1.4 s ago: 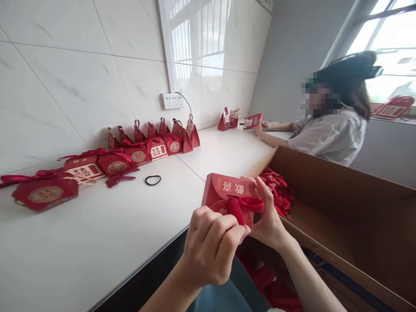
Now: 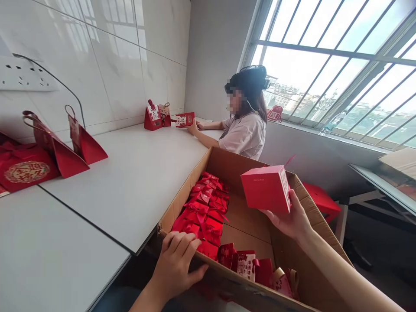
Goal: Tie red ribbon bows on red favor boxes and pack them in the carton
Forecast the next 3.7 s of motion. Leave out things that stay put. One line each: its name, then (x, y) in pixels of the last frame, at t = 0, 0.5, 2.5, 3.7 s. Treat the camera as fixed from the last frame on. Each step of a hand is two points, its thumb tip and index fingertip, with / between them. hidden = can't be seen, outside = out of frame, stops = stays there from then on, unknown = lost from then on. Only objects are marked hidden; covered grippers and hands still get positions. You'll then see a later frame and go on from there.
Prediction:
red favor box with double-happiness label and ribbon bow: (266, 189) (250, 182) hidden (218, 177)
right hand: (289, 188)/(268, 189) (249, 192)/(260, 172) unknown

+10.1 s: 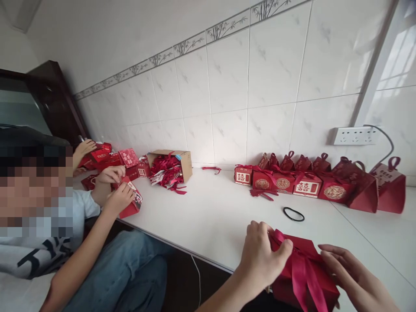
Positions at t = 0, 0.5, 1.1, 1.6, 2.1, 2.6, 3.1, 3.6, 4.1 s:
red favor box with ribbon bow and gold rope handles: (303, 272) (301, 266) (303, 262) (299, 261) (302, 263) (307, 272) (303, 266) (304, 272) (317, 284)
left hand: (285, 240)/(277, 238) (284, 233)/(279, 240) (281, 232)/(270, 245) (277, 233)/(268, 245) (292, 237)/(281, 231) (299, 282)/(287, 238) (254, 238)/(258, 236) (292, 271)/(293, 274) outside
right hand: (319, 248)/(315, 252) (320, 249)/(338, 280) (333, 239)/(355, 289) (325, 253)/(340, 278) (337, 277)/(326, 237) (314, 296)/(315, 243) (306, 295)/(327, 243) outside/(330, 248) outside/(381, 273)

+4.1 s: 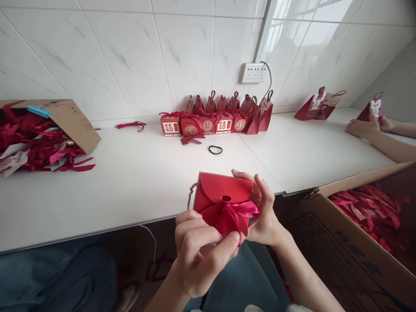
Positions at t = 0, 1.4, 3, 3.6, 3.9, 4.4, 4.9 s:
red favor box with ribbon bow and gold rope handles: (223, 205) (239, 208) (258, 213) (377, 203) outside outside (376, 239)
left hand: (228, 228)/(236, 235) (234, 227)/(236, 232) (225, 207)/(225, 215) (303, 197)/(305, 199) (346, 234)/(363, 212) (333, 229)/(347, 219) (347, 230)/(354, 221)
right hand: (223, 228)/(258, 177) (234, 236)/(280, 183) (254, 238)/(305, 189) outside/(389, 199) outside outside (376, 248)/(404, 234)

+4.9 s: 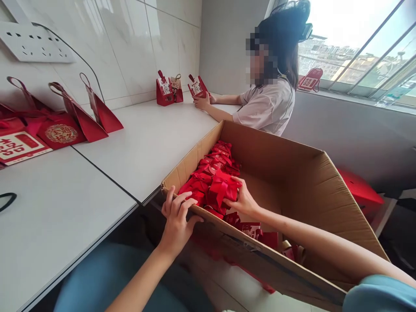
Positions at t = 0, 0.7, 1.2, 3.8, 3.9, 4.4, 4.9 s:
red favor box with ribbon bow and gold rope handles: (223, 192) (218, 207) hidden hidden hidden hidden hidden
left hand: (198, 210)/(196, 202) (196, 212)/(197, 203) (193, 224)/(193, 194) unknown
right hand: (225, 200)/(230, 179) (217, 228)/(212, 203) (206, 198)/(209, 196) unknown

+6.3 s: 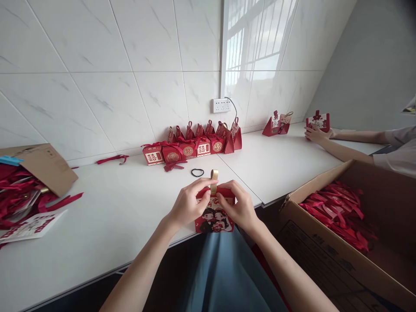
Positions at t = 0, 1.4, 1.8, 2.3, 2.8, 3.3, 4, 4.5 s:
red triangular favor box with cartoon couple and gold loop: (214, 211) (215, 212) (214, 213) (231, 199) (269, 195) (268, 207) (410, 205) outside
left hand: (209, 191)/(218, 183) (209, 192)/(221, 182) (209, 192)/(220, 183) (211, 200)/(199, 173) (269, 220)/(248, 183) (255, 197)/(249, 189) (302, 208)/(296, 196) (323, 233)/(326, 224)
right hand: (219, 193)/(218, 191) (219, 192)/(219, 195) (220, 193)/(220, 194) (249, 196)/(246, 189) (273, 197)/(268, 195) (299, 192)/(277, 197) outside outside

